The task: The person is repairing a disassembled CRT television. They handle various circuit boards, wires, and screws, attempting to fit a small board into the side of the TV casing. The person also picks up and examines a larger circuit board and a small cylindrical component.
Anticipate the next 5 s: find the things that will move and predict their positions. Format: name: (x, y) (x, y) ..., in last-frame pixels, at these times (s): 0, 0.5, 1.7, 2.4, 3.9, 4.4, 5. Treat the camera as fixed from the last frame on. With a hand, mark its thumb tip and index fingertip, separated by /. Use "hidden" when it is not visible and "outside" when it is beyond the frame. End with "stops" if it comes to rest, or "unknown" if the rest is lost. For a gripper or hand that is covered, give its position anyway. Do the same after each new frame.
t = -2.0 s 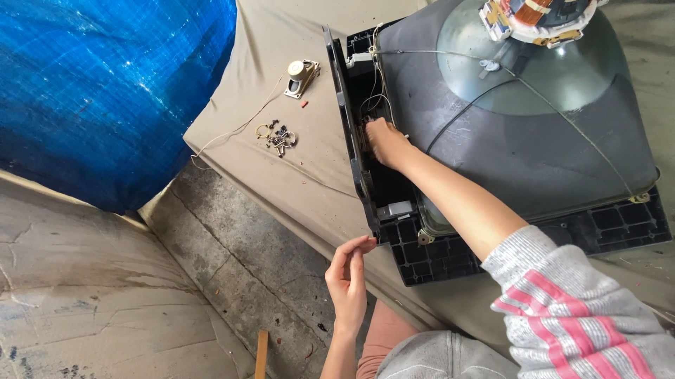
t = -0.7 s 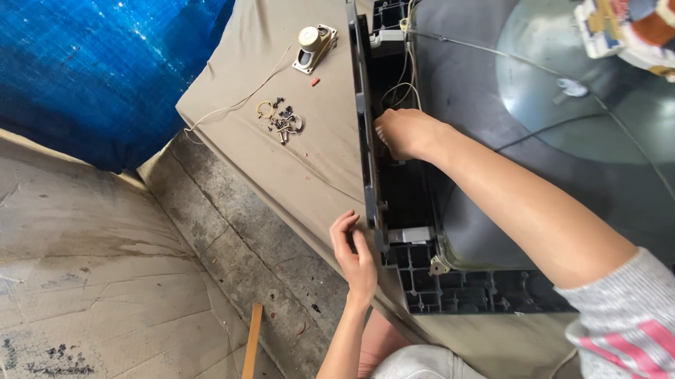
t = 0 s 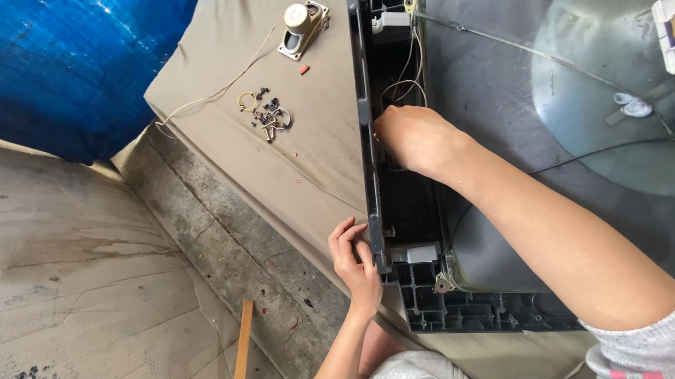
left hand: (353, 236)/(364, 227) (352, 243)/(368, 236) (354, 252)/(370, 248) (358, 253)/(370, 247) (359, 251)/(372, 247) (359, 252)/(372, 247) (357, 251)/(367, 240)
right hand: (399, 151)/(405, 155) (396, 156)/(393, 157) (405, 151)/(403, 130) (399, 149)/(400, 113) (393, 166)/(395, 126) (395, 142)/(393, 121) (399, 143)/(405, 93)

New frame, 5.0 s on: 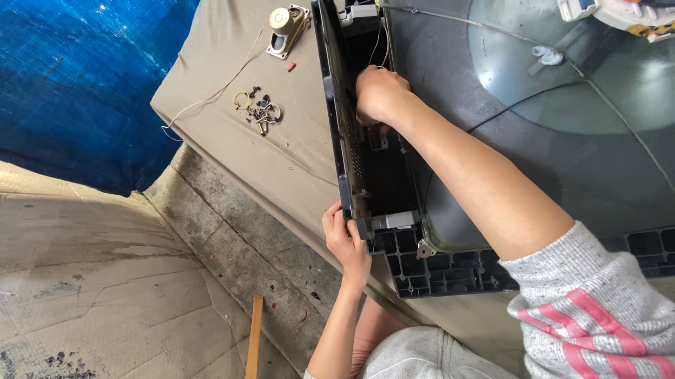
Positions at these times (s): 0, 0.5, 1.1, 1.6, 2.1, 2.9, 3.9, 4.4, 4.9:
small brown circuit board with white wires: (380, 131) hidden hidden hidden (372, 87) outside outside outside outside
left hand: (344, 220)/(352, 209) (346, 217)/(356, 214) (344, 226)/(355, 219) (342, 232)/(355, 225) (342, 236)/(353, 229) (367, 338)/(381, 332) outside outside outside
right hand: (374, 118)/(378, 73) (374, 123)/(374, 96) (374, 124)/(375, 89) (371, 151)/(374, 95) (373, 130)/(382, 91) outside outside outside outside

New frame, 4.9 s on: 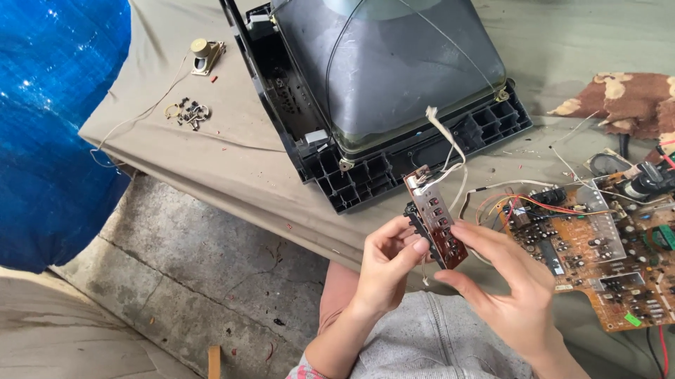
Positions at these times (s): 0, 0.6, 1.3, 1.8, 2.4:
small brown circuit board with white wires: (436, 219) (431, 226) (458, 246) (484, 246) (494, 251)
black plastic button strip: (422, 232) (430, 246) (449, 256) (462, 256) (451, 249)
left hand: (425, 242)/(424, 231) (432, 242)/(440, 224) (453, 262)/(454, 242) (463, 268)/(452, 244) (443, 254)/(460, 230)
right hand: (438, 273)/(458, 233) (453, 269)/(455, 257) (468, 261)/(469, 219) (474, 244)/(484, 232) (488, 254)/(484, 234)

